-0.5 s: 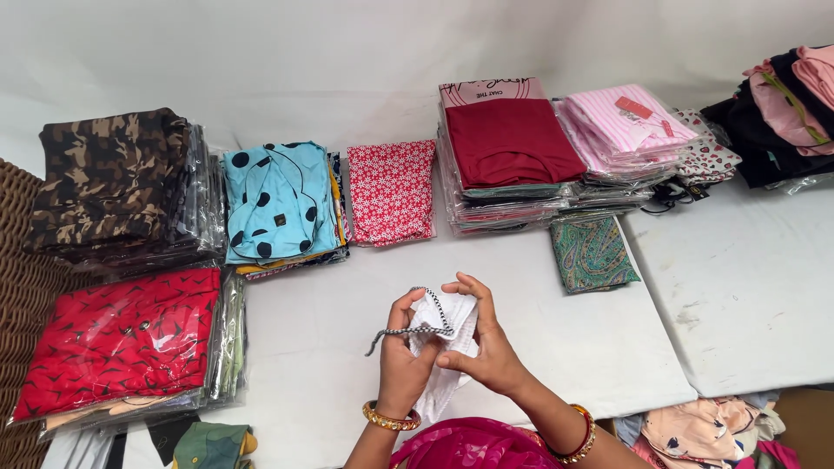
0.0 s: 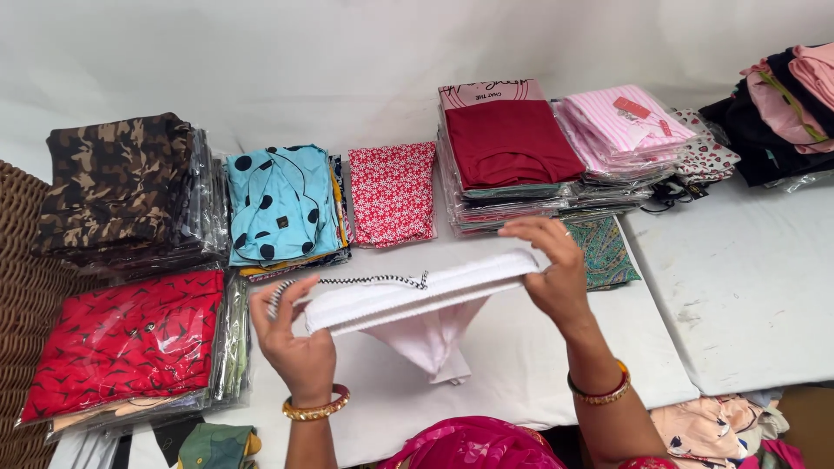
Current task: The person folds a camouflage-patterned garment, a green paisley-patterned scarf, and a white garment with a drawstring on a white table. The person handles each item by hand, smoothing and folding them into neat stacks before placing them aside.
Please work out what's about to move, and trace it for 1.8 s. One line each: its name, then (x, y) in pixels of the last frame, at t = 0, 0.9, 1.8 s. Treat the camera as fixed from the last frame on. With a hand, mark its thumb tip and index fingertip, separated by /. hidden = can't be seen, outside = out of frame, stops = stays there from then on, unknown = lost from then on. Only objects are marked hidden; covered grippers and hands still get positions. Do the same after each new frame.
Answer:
white garment with drawstring: (424, 313) (421, 331) (407, 338)
left hand: (315, 309)/(311, 277) (342, 375)/(364, 353) (390, 393)/(388, 394)
right hand: (526, 258)/(505, 231) (468, 407)/(436, 394) (463, 296)/(430, 281)

